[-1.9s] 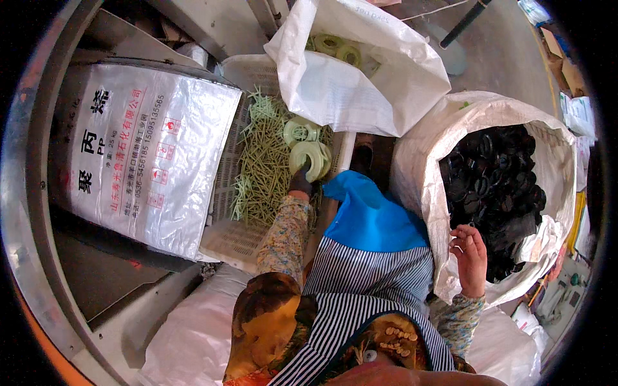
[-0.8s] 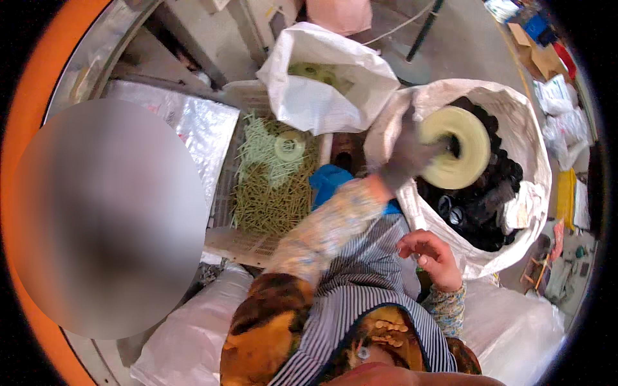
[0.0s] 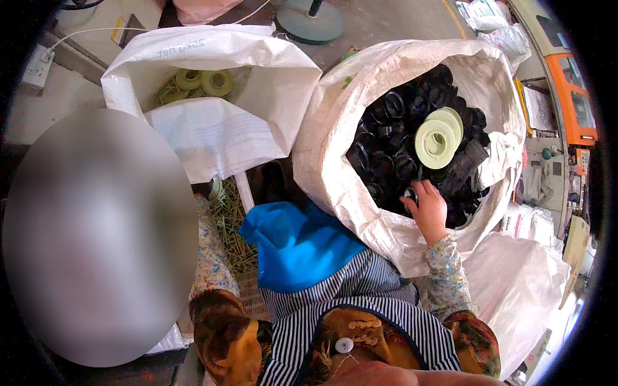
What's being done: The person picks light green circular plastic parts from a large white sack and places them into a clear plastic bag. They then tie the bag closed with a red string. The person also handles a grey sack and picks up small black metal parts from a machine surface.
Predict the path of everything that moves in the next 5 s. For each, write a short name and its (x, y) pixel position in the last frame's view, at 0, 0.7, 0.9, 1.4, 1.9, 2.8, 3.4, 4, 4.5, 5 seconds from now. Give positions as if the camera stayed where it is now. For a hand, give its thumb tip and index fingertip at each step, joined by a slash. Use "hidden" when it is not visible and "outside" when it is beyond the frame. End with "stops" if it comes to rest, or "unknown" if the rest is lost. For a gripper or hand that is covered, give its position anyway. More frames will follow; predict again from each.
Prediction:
light green plastic ring lid: (201, 226) (204, 281) (314, 287) (458, 294) (461, 297) (463, 284) hidden hidden hidden hidden
light green plastic ring lid: (436, 144) (436, 144) (436, 144) (436, 144) (436, 144) (436, 144) (436, 144) (418, 162) (433, 214) (460, 259)
black plastic cap: (411, 195) (390, 174) (403, 173) (449, 269) (450, 280) (452, 264) hidden hidden hidden hidden
black plastic cap: hidden hidden hidden hidden hidden hidden hidden hidden (439, 215) (459, 260)
left hand: (208, 179)/(199, 172) (185, 273)/(188, 247) (266, 273)/(269, 240) (425, 282)/(445, 268) (416, 285)/(454, 278) (438, 274)/(437, 248) (422, 228)/(418, 200) (408, 180)/(409, 147) (419, 224)/(427, 198) (438, 272)/(466, 247)
right hand: (406, 200)/(413, 185) (390, 182)/(390, 180) (398, 183)/(399, 178) (433, 280)/(457, 270) (431, 289)/(467, 271) (438, 279)/(465, 247) (519, 261)/(510, 225) (425, 164)/(418, 161) (430, 229)/(461, 199) (443, 269)/(476, 252)

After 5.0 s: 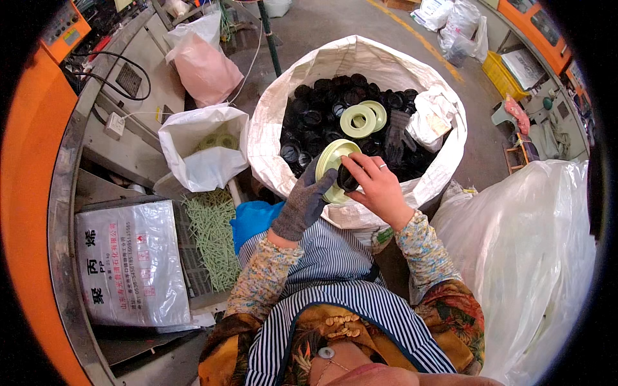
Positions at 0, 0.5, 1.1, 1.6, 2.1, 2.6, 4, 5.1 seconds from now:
light green plastic ring lid: (357, 122) (357, 122) (357, 122) (357, 120) (347, 141) (349, 168) hidden hidden
light green plastic ring lid: (371, 116) (371, 116) (371, 116) (371, 116) (371, 116) (371, 116) (356, 123) (334, 166)
black plastic cap: hidden hidden hidden hidden (357, 146) (361, 171) hidden hidden
left hand: (339, 194)/(336, 160) (344, 176)/(338, 150) (339, 173)/(335, 160) (361, 144)/(365, 121) (343, 160)/(340, 134) (345, 172)/(347, 144) (321, 161)/(321, 155) (335, 176)/(330, 153)
right hand: (353, 195)/(345, 158) (349, 186)/(359, 153) (414, 153)/(403, 144) (380, 184)/(380, 182) (358, 164)/(363, 149) (363, 189)/(357, 156) (354, 139)/(356, 120) (341, 183)/(337, 146)

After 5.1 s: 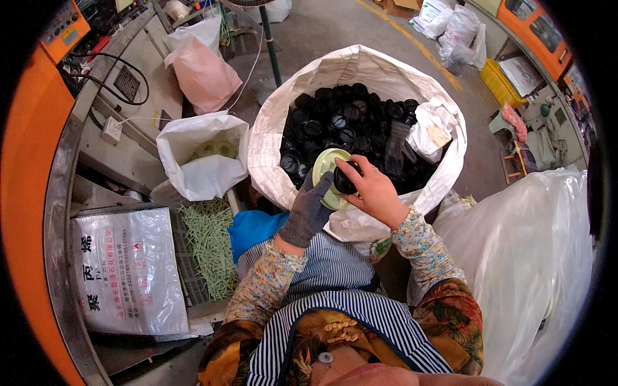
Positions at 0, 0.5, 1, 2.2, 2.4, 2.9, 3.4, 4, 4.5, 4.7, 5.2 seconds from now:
light green plastic ring lid: (335, 179) (336, 182) (340, 178) (328, 191) (373, 166) (550, 281) (550, 281) hidden hidden hidden hidden
black plastic cap: (347, 178) (349, 183) (351, 176) (326, 196) (366, 171) (549, 280) (549, 280) hidden hidden hidden hidden
left hand: (337, 190)/(333, 166) (329, 185)/(332, 167) (323, 185)/(334, 168) (317, 187)/(311, 141) (329, 167)/(322, 125) (390, 158)/(401, 131) unknown
right hand: (343, 197)/(340, 160) (352, 205)/(341, 171) (342, 200)/(361, 167) (348, 155)/(340, 152) (425, 108)/(417, 103) unknown

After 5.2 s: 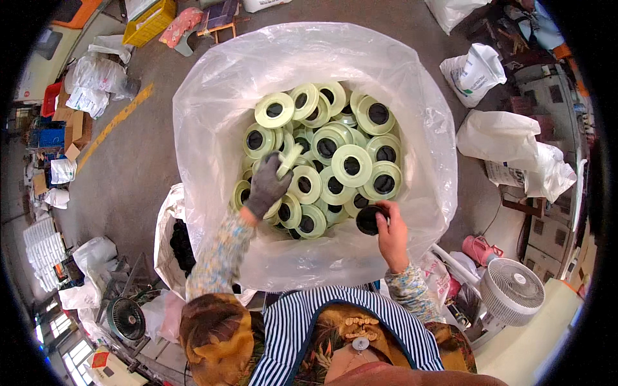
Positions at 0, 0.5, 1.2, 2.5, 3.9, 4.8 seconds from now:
light green plastic ring lid: (289, 160) (302, 254) (283, 277) (300, 271) (296, 296) (305, 288)
black plastic cap: (372, 219) (309, 264) (277, 299) (306, 301) (300, 307) (319, 302)
left hand: (291, 173)/(281, 156) (305, 273)/(302, 252) (281, 289)/(276, 276) (286, 276)/(283, 260) (293, 302)/(297, 292) (302, 314)/(294, 276)
right hand: (377, 217)/(376, 205) (320, 251)/(304, 235) (298, 301)/(284, 271) (316, 304)/(325, 277) (311, 307)/(314, 281) (313, 309)/(332, 270)

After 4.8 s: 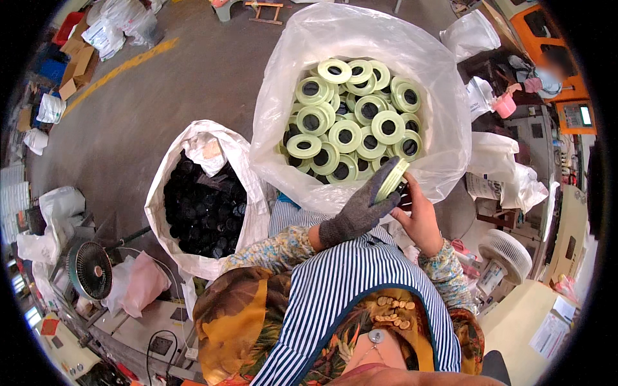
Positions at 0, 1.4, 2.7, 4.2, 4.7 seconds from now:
light green plastic ring lid: (391, 180) (408, 197) hidden hidden hidden
left hand: (397, 198)/(394, 158) (402, 227)/(414, 183) (412, 145)/(391, 133) outside outside
right hand: (386, 213)/(406, 173) (414, 200)/(405, 187) (456, 132)/(451, 139) (402, 18)/(406, 21) outside

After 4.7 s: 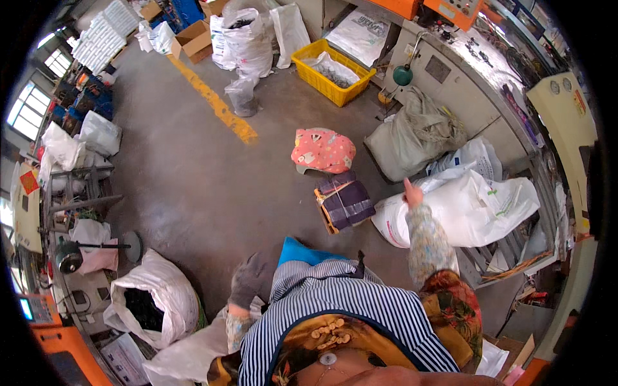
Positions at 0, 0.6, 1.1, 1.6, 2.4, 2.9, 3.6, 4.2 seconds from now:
small clear plastic bag of black parts: (241, 97) (241, 97) (241, 97) (243, 100) (239, 116) (238, 109) (242, 93) (248, 90)
small grey plastic sprue: hidden hidden hidden (292, 64) (301, 75) hidden hidden hidden
left hand: (266, 272)/(264, 261) (219, 143)/(214, 137) (243, 102)/(241, 116) (239, 103)/(237, 118) (226, 127)/(228, 130) (230, 116)/(234, 120) (233, 101)/(233, 102) (244, 95)/(244, 98)
right hand: (406, 183)/(404, 196) (331, 182)/(332, 184) (339, 132)/(340, 136) (309, 103)/(311, 105) (295, 87)/(297, 86) (308, 58)/(311, 54) (254, 89)/(252, 89) (250, 85)/(248, 87)

